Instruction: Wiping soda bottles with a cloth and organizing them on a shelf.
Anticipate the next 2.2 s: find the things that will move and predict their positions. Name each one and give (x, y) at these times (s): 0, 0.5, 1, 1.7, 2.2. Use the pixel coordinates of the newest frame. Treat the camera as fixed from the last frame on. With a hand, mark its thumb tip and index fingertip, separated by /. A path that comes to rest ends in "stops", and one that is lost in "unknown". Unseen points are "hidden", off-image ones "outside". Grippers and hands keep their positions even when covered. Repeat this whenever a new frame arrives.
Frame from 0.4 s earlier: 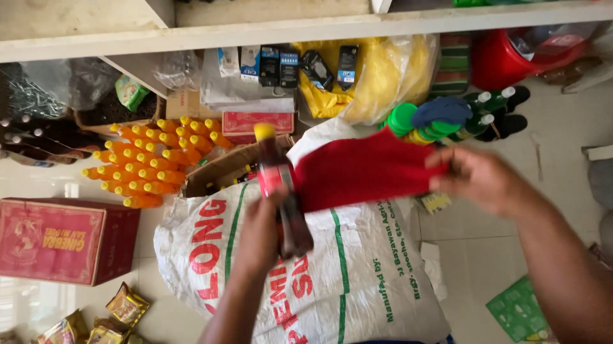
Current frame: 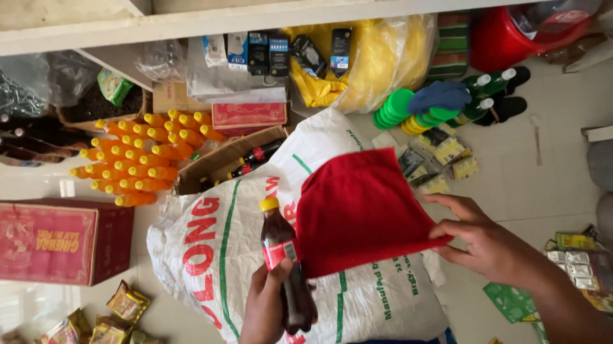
dark soda bottle with yellow cap: (285, 266) (272, 206) (299, 199) (314, 224) (308, 222)
red cloth: (359, 214) (358, 183) (372, 165) (298, 190) (291, 175)
left hand: (282, 264)/(296, 261) (279, 202)/(288, 202) (304, 195)/(309, 200) (294, 199)/(329, 220) (300, 237)/(330, 226)
right hand: (441, 258)/(436, 246) (398, 152)/(411, 146) (409, 157)/(399, 147) (323, 171)/(307, 173) (310, 164)/(282, 128)

